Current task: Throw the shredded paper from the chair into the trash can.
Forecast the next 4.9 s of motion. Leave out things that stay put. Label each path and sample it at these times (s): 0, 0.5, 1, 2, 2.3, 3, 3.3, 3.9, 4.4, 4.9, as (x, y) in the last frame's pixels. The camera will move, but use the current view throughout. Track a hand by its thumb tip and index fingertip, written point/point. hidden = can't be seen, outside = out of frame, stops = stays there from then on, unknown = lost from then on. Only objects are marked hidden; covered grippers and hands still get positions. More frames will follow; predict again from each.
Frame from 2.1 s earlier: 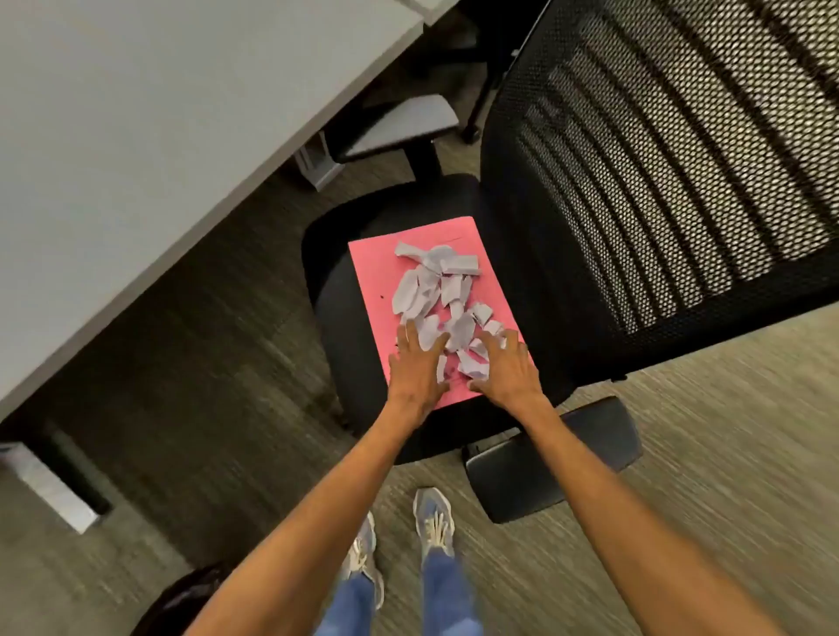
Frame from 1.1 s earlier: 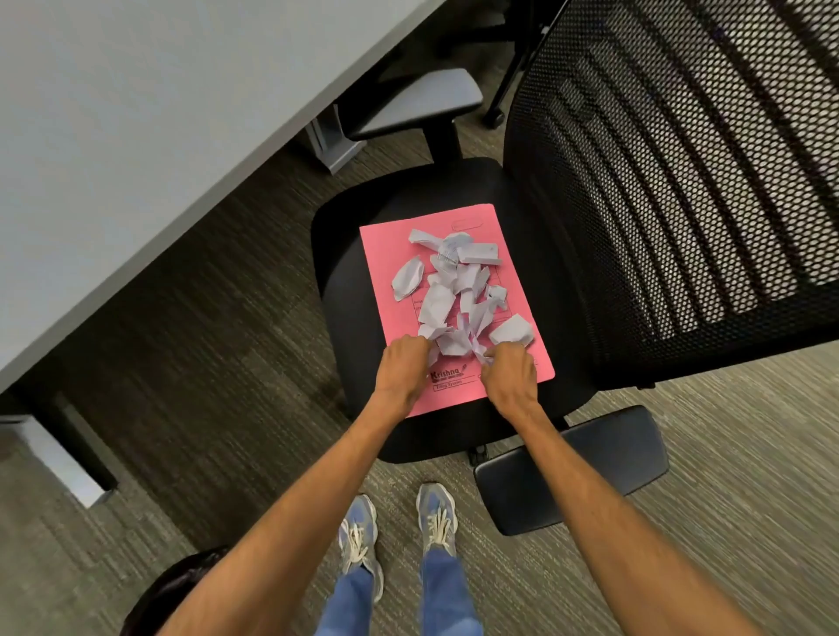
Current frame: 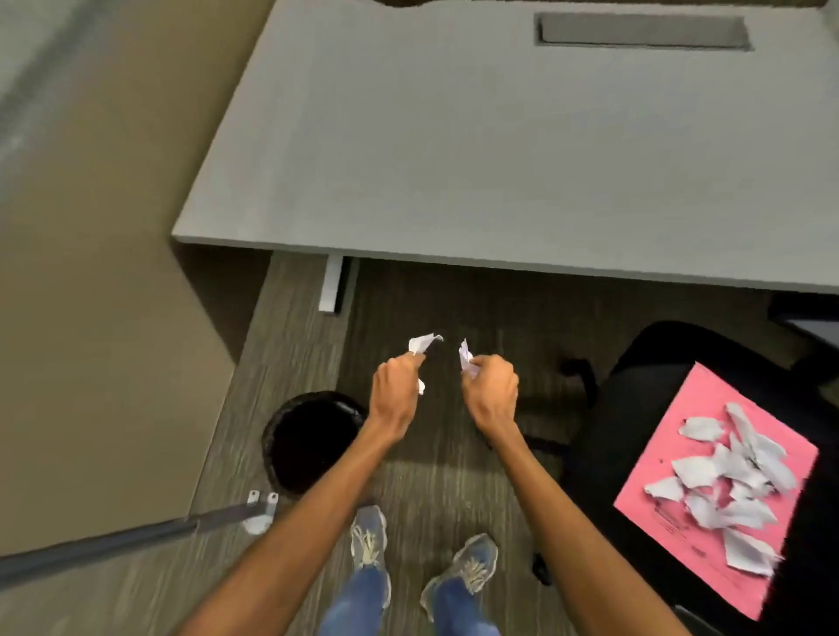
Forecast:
handful of white paper scraps: (421, 354) (261, 424) (273, 436) hidden hidden hidden hidden hidden hidden hidden
handful of white paper scraps: (468, 358) (296, 416) (304, 431) hidden hidden hidden hidden hidden hidden hidden
handful of white paper scraps: (695, 471) (695, 471) (695, 471) (695, 471) (695, 471) (698, 467) (689, 469) (716, 461) (590, 374) (305, 394)
handful of white paper scraps: hidden hidden hidden hidden (749, 508) (727, 489) (731, 497) (793, 505) (631, 388) (335, 394)
left hand: (411, 362)/(420, 364) (263, 437)/(272, 436) (276, 443)/(266, 420) (622, 458)/(631, 413) (673, 502)/(698, 453) (693, 484)/(688, 480) (673, 469)/(681, 468) (697, 458)/(706, 462) (566, 383)/(580, 387) (302, 415)/(310, 409)
right hand: (474, 371)/(466, 382) (299, 426)/(302, 426) (296, 443)/(313, 411) (708, 482)/(741, 473) (736, 514)/(772, 508) (709, 488)/(740, 483) (713, 497)/(738, 494) (774, 526)/(774, 517) (628, 398)/(619, 404) (339, 398)/(338, 404)

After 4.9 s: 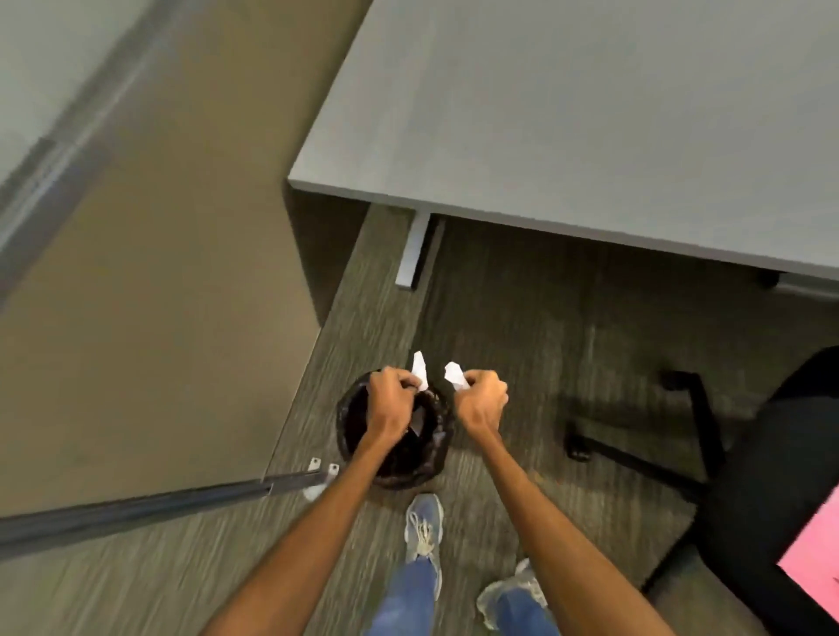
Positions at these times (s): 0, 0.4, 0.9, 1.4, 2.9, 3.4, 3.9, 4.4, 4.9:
handful of white paper scraps: (419, 371) (380, 403) (389, 412) hidden hidden hidden hidden hidden hidden
handful of white paper scraps: (456, 376) (396, 395) (395, 430) hidden hidden hidden hidden hidden hidden
handful of white paper scraps: outside outside outside outside outside outside outside (777, 391) (439, 354)
handful of white paper scraps: outside outside outside outside outside outside outside outside (487, 341)
left hand: (412, 393)/(421, 388) (376, 408)/(378, 402) (385, 379)/(374, 363) (578, 348)/(558, 302) outside outside outside (778, 397)/(777, 388) (438, 362)/(439, 353)
right hand: (455, 381)/(453, 388) (395, 408)/(398, 397) (403, 395)/(440, 368) (605, 363)/(651, 351) outside outside outside outside (482, 347)/(484, 333)

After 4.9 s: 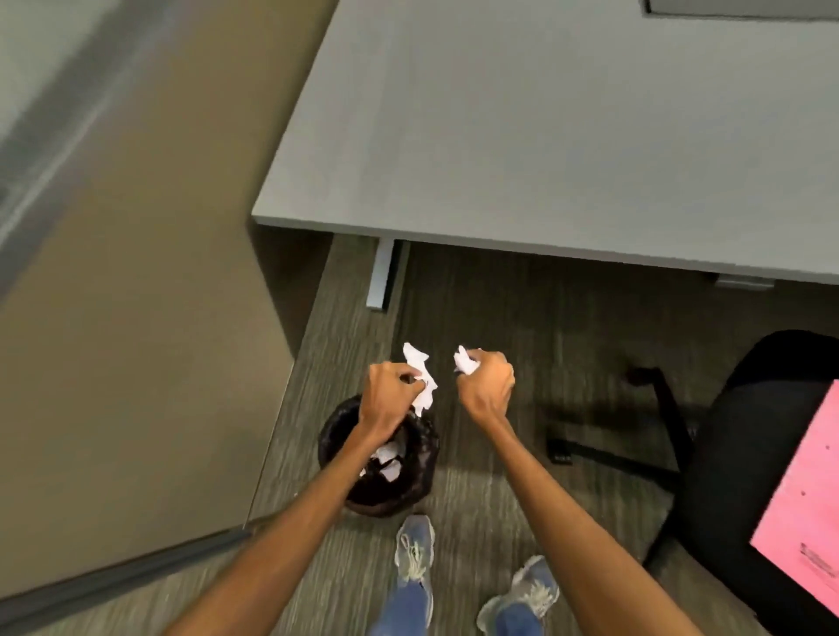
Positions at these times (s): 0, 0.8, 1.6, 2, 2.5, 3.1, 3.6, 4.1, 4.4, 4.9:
handful of white paper scraps: (419, 378) (343, 439) hidden hidden hidden hidden hidden hidden hidden hidden
handful of white paper scraps: (465, 361) (361, 428) hidden hidden hidden hidden hidden hidden hidden hidden
handful of white paper scraps: outside outside outside outside outside outside outside outside outside (838, 459)
left hand: (420, 386)/(420, 377) (346, 452)/(342, 433) (499, 340)/(461, 294) (707, 376)/(681, 307) outside outside outside outside outside (836, 456)/(830, 458)
right hand: (462, 367)/(462, 353) (349, 450)/(376, 415) (525, 333)/(562, 310) (808, 383)/outside outside outside outside outside outside outside

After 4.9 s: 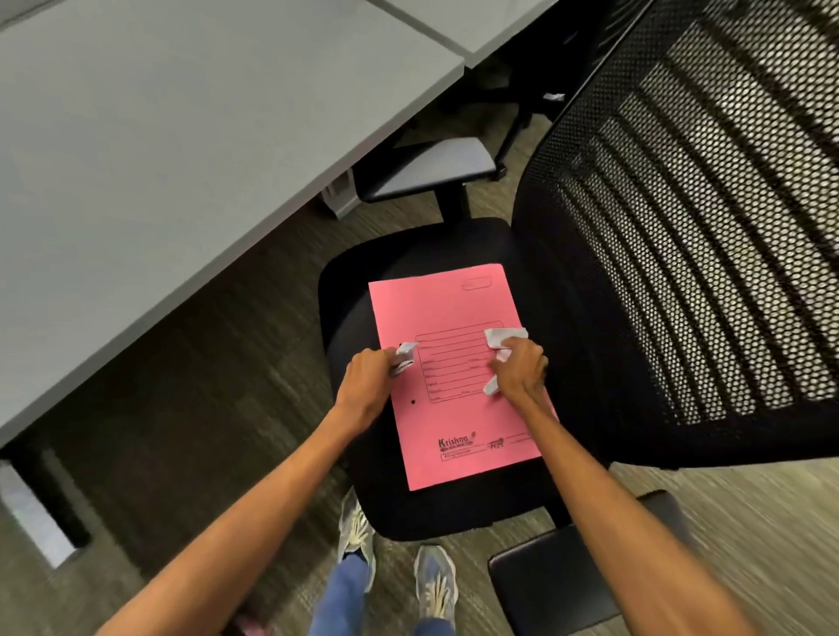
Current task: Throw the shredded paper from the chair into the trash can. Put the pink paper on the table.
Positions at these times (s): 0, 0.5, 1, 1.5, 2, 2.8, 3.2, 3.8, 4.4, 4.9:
handful of white paper scraps: (404, 357) (393, 348) (297, 381) outside outside hidden hidden hidden hidden hidden
handful of white paper scraps: (502, 353) (491, 351) (398, 340) (49, 609) outside hidden hidden hidden hidden hidden
left hand: (391, 365)/(395, 366) (386, 357)/(386, 352) (285, 401)/(292, 404) outside outside outside outside (221, 470)/(152, 425) (419, 410)/(373, 383) (403, 407)/(408, 394)
right hand: (495, 362)/(503, 346) (504, 359)/(503, 344) (406, 352)/(404, 331) (61, 609)/(51, 592) outside outside outside/(33, 595) (302, 404)/(358, 355) (493, 375)/(536, 356) (509, 359)/(529, 370)

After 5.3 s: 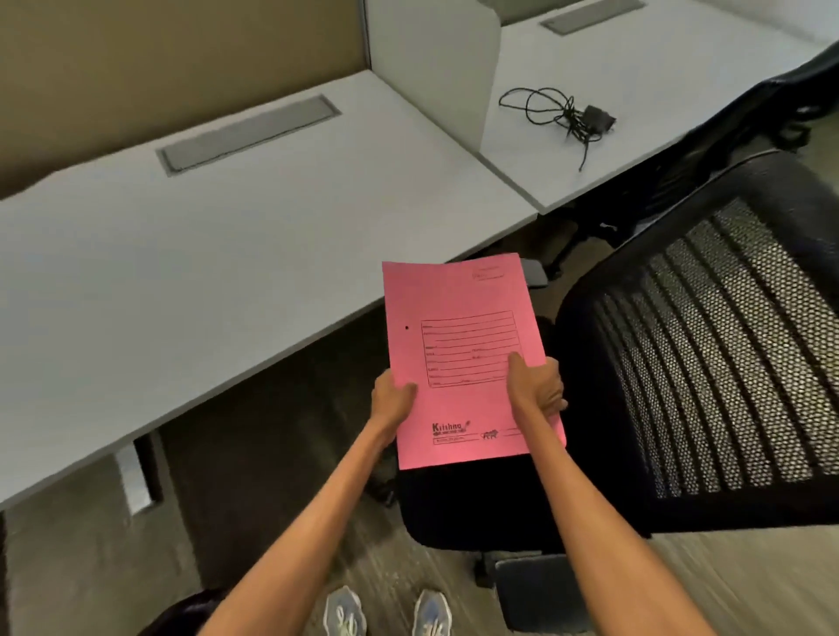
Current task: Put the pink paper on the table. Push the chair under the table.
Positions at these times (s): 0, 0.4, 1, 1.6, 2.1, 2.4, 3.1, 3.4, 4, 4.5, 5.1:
pink paper folder: (471, 359) (319, 315) (159, 249) (118, 203) (108, 198) stops
left hand: (414, 386)/(424, 378) (260, 347)/(263, 341) (105, 298)/(85, 281) (76, 232)/(50, 223) (67, 221)/(42, 213) (69, 221)/(40, 213) (56, 181)/(4, 167) (38, 164)/outside (15, 144)/outside (8, 146)/outside (150, 213)/(126, 187)
right hand: (518, 355)/(533, 365) (365, 303)/(386, 305) (197, 230)/(220, 224) (163, 188)/(176, 182) (148, 189)/(160, 185) (149, 188)/(161, 182) (77, 168)/(96, 139) (57, 154)/(80, 127) (53, 146)/(79, 119) (54, 139)/(78, 110) (200, 193)/(238, 175)

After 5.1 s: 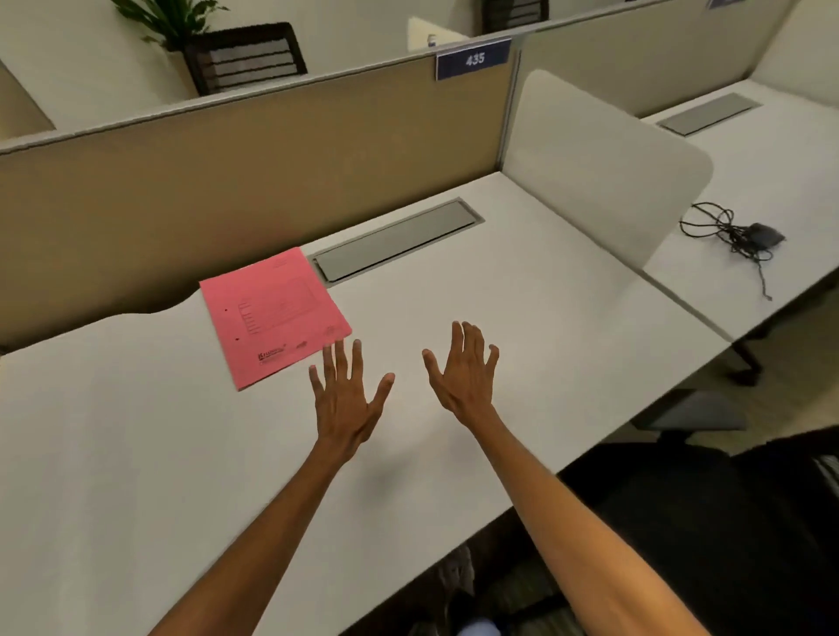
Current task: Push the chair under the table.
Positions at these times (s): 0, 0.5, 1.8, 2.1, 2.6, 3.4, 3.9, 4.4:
black mesh-back office chair: (721, 538) (721, 538) (751, 530) (747, 533) (777, 593) outside outside outside
left hand: (386, 376)/(353, 341) (589, 471)/(553, 406) outside outside outside outside outside outside
right hand: (429, 350)/(458, 325) (685, 460)/(730, 443) outside outside outside outside outside outside

